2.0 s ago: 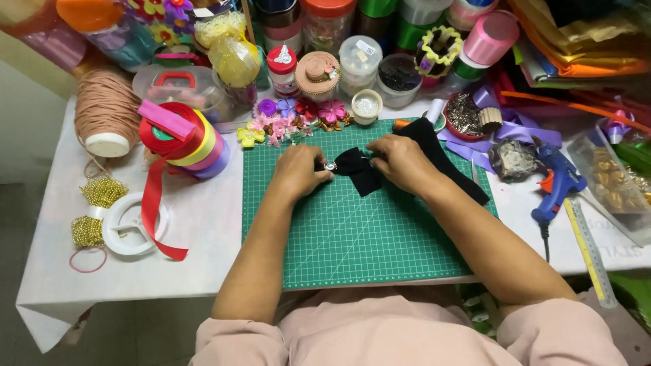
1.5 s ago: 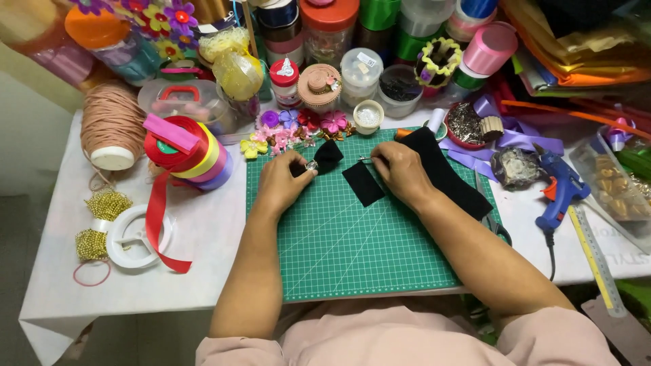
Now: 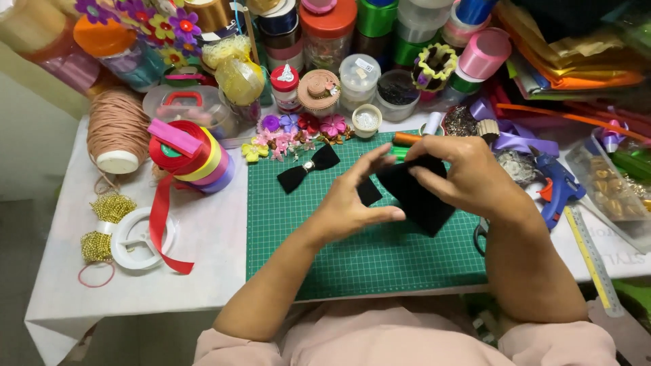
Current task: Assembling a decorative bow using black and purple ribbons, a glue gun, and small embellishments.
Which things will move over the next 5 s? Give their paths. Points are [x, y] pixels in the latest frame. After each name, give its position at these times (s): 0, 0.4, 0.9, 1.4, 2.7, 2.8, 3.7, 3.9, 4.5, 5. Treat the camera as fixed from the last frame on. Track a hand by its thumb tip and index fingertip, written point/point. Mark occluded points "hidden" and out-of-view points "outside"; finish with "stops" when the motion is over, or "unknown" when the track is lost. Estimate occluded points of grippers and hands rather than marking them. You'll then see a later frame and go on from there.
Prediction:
black velvet bow with jewel center: [308, 167] [308, 167] [308, 167] [312, 163] [361, 161] [362, 159] [364, 159] [363, 159] [361, 160] [370, 167]
long folded black velvet ribbon: [419, 191] [327, 197] [237, 204] [229, 209] stops
left hand: [405, 220]/[389, 146] [315, 192]/[314, 161] [215, 201]/[211, 180] [312, 179]/[304, 156] [359, 159]/[360, 152] [361, 160]/[362, 152] [362, 161]/[364, 151] [369, 170]/[363, 149] [365, 166]/[363, 150] [368, 170]/[371, 158]
right hand: [421, 171]/[410, 161] [396, 139]/[390, 123] [377, 172]/[373, 160] [365, 164]/[368, 159] [371, 159]/[372, 155] [372, 159]/[373, 156] [372, 156]/[371, 157] [373, 155]/[373, 157] [372, 157]/[372, 157] [371, 175]/[381, 142]

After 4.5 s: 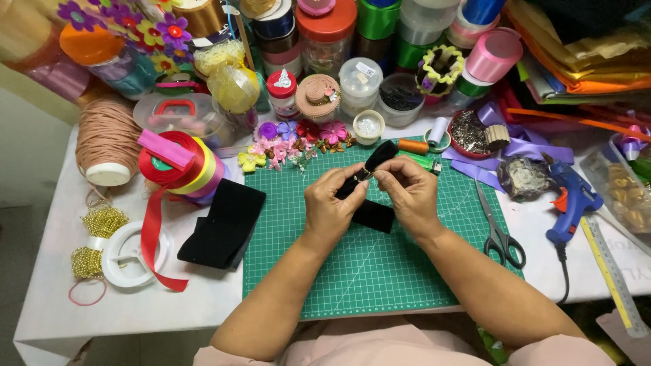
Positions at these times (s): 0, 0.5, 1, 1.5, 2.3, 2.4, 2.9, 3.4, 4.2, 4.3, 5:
black velvet bow with jewel center: [363, 175] [372, 183] [372, 188] [375, 183] [357, 170] [357, 171] [370, 176] stops
left hand: [367, 180]/[364, 163] [371, 186]/[373, 173] [374, 193]/[367, 184] [342, 172]/[356, 160] [349, 169]/[341, 158] [350, 170]/[341, 158] [363, 179]/[352, 165] stops
right hand: [374, 170]/[375, 170] [374, 191]/[383, 156] [374, 184]/[377, 183] [381, 188]/[386, 187] [398, 162]/[378, 159] [418, 157]/[376, 153] [381, 180]/[382, 164] [381, 179]/[379, 165] [379, 178]/[378, 163] stops

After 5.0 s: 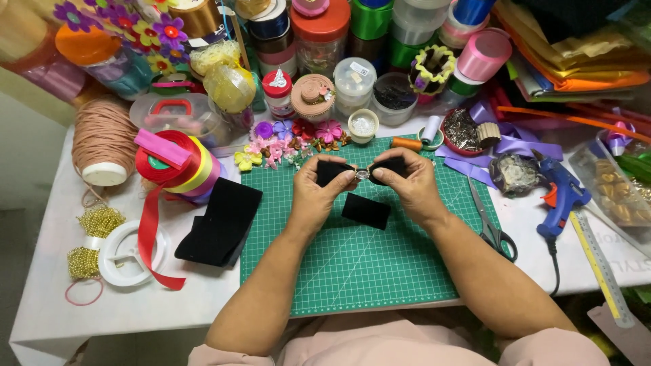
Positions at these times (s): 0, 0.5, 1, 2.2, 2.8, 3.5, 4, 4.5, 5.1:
black velvet bow with jewel center: [362, 173] [362, 172] [362, 172] [353, 170] [348, 172] [337, 180] [341, 182] stops
blue hot glue gun: [564, 191] [564, 191] [564, 191] [564, 191] [564, 191] [564, 191] [564, 191] [568, 193] [547, 197]
left hand: [354, 172]/[345, 161] [355, 173]/[345, 159] [355, 174]/[344, 160] [343, 169]/[336, 158] [342, 170]/[334, 160] [331, 174]/[320, 163] stops
right hand: [370, 173]/[374, 160] [370, 172]/[374, 161] [368, 173]/[373, 161] [371, 167]/[366, 159] [362, 175]/[362, 165] [429, 189]/[430, 166] [562, 231]/[575, 230] [556, 220]/[565, 218] [532, 223]/[532, 214]

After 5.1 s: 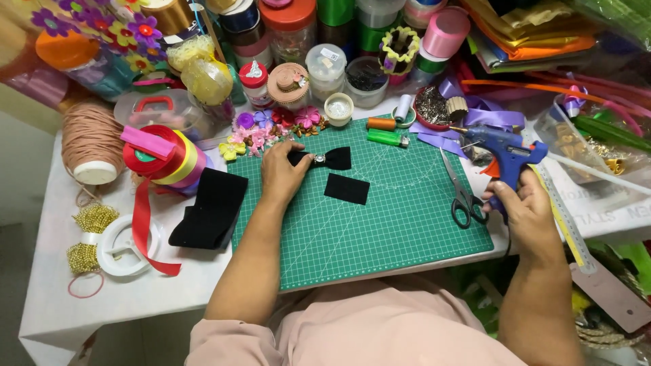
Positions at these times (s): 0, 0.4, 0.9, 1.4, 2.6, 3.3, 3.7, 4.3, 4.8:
blue hot glue gun: [505, 153] [490, 156] [486, 160] [482, 159] [448, 176] [377, 119] [359, 96] [322, 43] [296, 29]
left hand: [312, 156]/[303, 148] [312, 155]/[303, 148] [312, 155]/[303, 149] [312, 156]/[303, 149] [461, 216]/[457, 207] [394, 157]/[406, 149] [372, 138]/[388, 127] [338, 95]/[352, 74] [310, 80]/[327, 61]
right hand: [496, 180]/[497, 173] [489, 199]/[482, 173] [486, 199]/[478, 177] [483, 204]/[478, 174] [453, 223]/[461, 189] [480, 257]/[473, 240] [566, 274]/[563, 258] unknown

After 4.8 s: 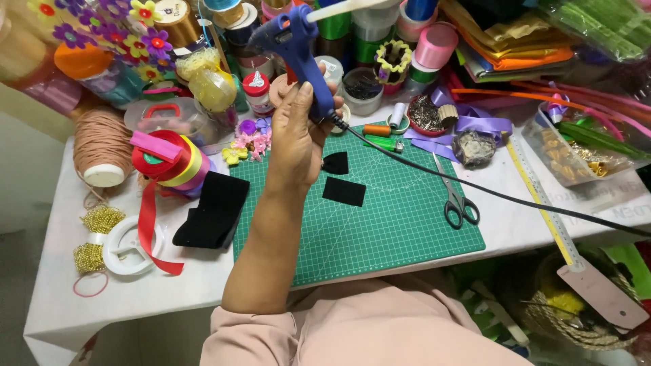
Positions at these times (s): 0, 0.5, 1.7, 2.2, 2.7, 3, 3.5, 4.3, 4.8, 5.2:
blue hot glue gun: [293, 41] [304, 85] [380, 111] [421, 117] [521, 148] [531, 155] [529, 156] [522, 152] stops
left hand: [306, 86]/[321, 70] [305, 119]/[322, 106] [378, 160]/[388, 140] [422, 164]/[432, 146] [500, 200]/[510, 187] [507, 206]/[521, 191] [505, 204]/[509, 182] [451, 255]/[468, 248] [414, 240]/[430, 231] [399, 235]/[415, 223]
right hand: [604, 298]/[596, 287] [516, 338]/[511, 328] [526, 321]/[518, 328] [557, 304]/[555, 293] [579, 249]/[581, 249] [530, 218]/[540, 197] [514, 187]/[523, 184] [516, 180]/[524, 170] [515, 181]/[527, 184] [517, 182]/[528, 178]

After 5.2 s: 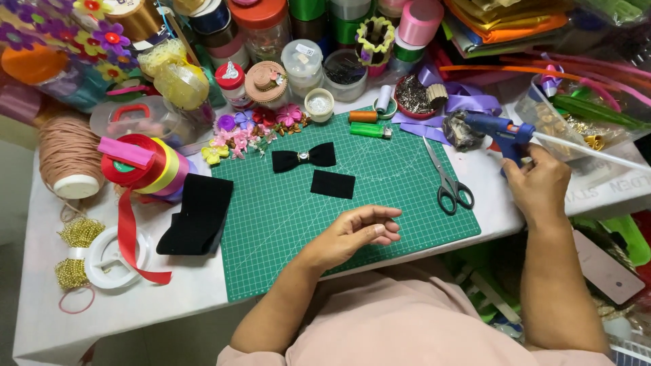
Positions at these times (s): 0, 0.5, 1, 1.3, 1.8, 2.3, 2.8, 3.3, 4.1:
blue hot glue gun: [506, 133] [507, 131] [505, 132] [489, 125] stops
right hand: [506, 161]/[517, 156] [507, 160]/[521, 159] [509, 160]/[523, 147] [526, 164]/[536, 160] [486, 104]/[485, 89] [465, 99]/[485, 100] [496, 92]/[485, 98] [510, 96]/[498, 88] [443, 123]/[442, 119]

